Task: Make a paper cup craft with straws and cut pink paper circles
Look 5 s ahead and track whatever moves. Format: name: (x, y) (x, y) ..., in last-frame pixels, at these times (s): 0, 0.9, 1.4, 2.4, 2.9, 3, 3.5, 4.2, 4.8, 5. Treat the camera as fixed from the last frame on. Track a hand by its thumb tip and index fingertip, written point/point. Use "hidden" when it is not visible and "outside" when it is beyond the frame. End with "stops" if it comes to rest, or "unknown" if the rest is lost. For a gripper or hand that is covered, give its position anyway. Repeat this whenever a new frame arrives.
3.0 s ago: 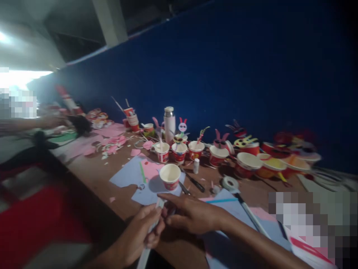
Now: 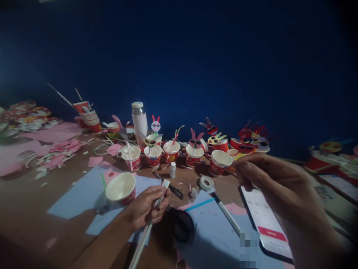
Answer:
bundle of white straws: (149, 226) (148, 229) (143, 239) (139, 247) (146, 264) (147, 265) (147, 257) outside outside outside
roll of clear tape: (207, 184) (193, 181) (171, 196) (170, 224) (177, 256) (177, 257) (172, 249) (165, 228) (158, 234) (159, 234)
left hand: (167, 190)/(168, 195) (166, 189)/(166, 196) (168, 198)/(165, 202) (166, 239)/(165, 241) outside outside (166, 264)/outside (159, 224)/(153, 231) (146, 239)/(149, 229) (145, 242)/(148, 233)
right hand: (241, 166)/(236, 169) (197, 184)/(191, 169) (179, 209)/(173, 180) (178, 214)/(167, 203) (187, 252)/(176, 243) (189, 254)/(178, 247) (177, 252)/(173, 247) (171, 233)/(166, 225) (159, 242)/(156, 235) (160, 241)/(156, 236)

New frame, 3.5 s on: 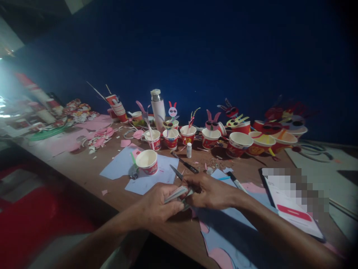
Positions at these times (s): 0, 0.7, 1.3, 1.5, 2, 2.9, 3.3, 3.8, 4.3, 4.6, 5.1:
bundle of white straws: (168, 199) (155, 205) (146, 210) (146, 211) (147, 211) stops
roll of clear tape: (187, 199) (180, 186) (177, 189) (177, 189) (178, 189) (177, 186) stops
left hand: (182, 206)/(175, 207) (177, 182)/(172, 188) (167, 190)/(170, 186) (166, 191)/(168, 187) (167, 188)/(169, 186) (169, 190)/(168, 185) stops
right hand: (192, 202)/(188, 198) (186, 189)/(183, 184) (177, 193)/(175, 190) (177, 192)/(174, 190) (178, 192)/(174, 189) (177, 189)/(176, 189) stops

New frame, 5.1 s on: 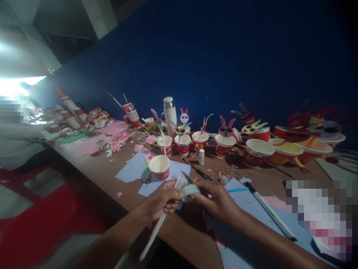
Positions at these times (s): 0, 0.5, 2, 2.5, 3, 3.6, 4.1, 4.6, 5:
left hand: (184, 196)/(182, 192) (182, 198)/(182, 192) (182, 196)/(180, 192) (182, 194)/(178, 191) (190, 199)/(191, 195) (188, 197)/(189, 196) (185, 202)/(186, 200) stops
right hand: (191, 195)/(190, 195) (191, 196)/(189, 196) (192, 195)/(191, 197) (192, 192)/(190, 193) (197, 193)/(189, 182) (193, 196)/(193, 189) (188, 200)/(192, 197) (189, 198)/(190, 194) (188, 200)/(193, 195)

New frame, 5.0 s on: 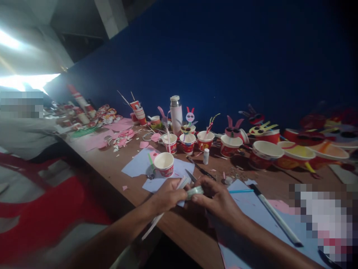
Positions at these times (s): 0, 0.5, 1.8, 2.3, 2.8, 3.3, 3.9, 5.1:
bundle of white straws: (163, 211) (164, 211) (168, 203) (171, 207) (171, 205) (171, 206) (170, 209) (171, 213)
roll of clear tape: (195, 193) (195, 193) (197, 185) (199, 179) (198, 180) (197, 187) (196, 189) (194, 181)
left hand: (186, 195)/(189, 195) (189, 193)/(189, 193) (188, 188)/(192, 184) (197, 184)/(192, 186) (191, 180)/(189, 184) (194, 189)/(192, 188) (189, 193)/(191, 190) (188, 172)/(185, 184)
right hand: (192, 196)/(196, 192) (192, 196)/(196, 193) (196, 185)/(201, 185) (205, 174)/(201, 179) (206, 176)/(201, 180) (202, 187)/(198, 188) (200, 189)/(196, 189) (200, 186)/(195, 171)

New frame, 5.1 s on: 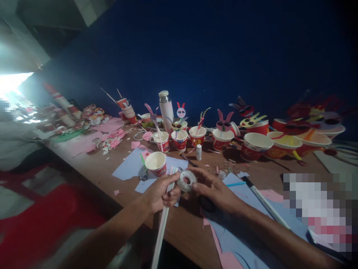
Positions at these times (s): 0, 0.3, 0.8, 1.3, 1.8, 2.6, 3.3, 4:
roll of clear tape: (186, 181) (188, 180) (187, 181) (189, 183) (191, 184) (194, 187) (193, 186) (192, 189)
left hand: (180, 172)/(178, 185) (183, 176)/(185, 185) (183, 188)/(180, 188) (182, 187)/(186, 188) (188, 189)/(186, 191) (187, 190)/(186, 191) (189, 190)/(190, 188) (185, 190)/(186, 189)
right hand: (193, 186)/(188, 170) (191, 190)/(188, 172) (190, 190)/(189, 171) (190, 193)/(190, 172) (189, 196)/(193, 177) (191, 192)/(190, 185) (194, 188)/(191, 183) (192, 195)/(191, 189)

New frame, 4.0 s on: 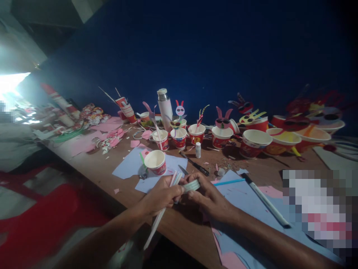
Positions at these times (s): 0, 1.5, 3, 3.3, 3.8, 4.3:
roll of clear tape: (191, 187) (189, 179) (189, 192) (190, 190) (186, 192) (188, 185)
left hand: (184, 188)/(185, 187) (187, 184)/(186, 183) (183, 196)/(184, 196) (180, 197)/(187, 191) (183, 191)/(182, 193) (181, 185)/(186, 186)
right hand: (191, 192)/(190, 187) (193, 181)/(189, 172) (191, 195)/(183, 188) (191, 193)/(187, 187) (191, 195)/(184, 189) (190, 187)/(189, 183)

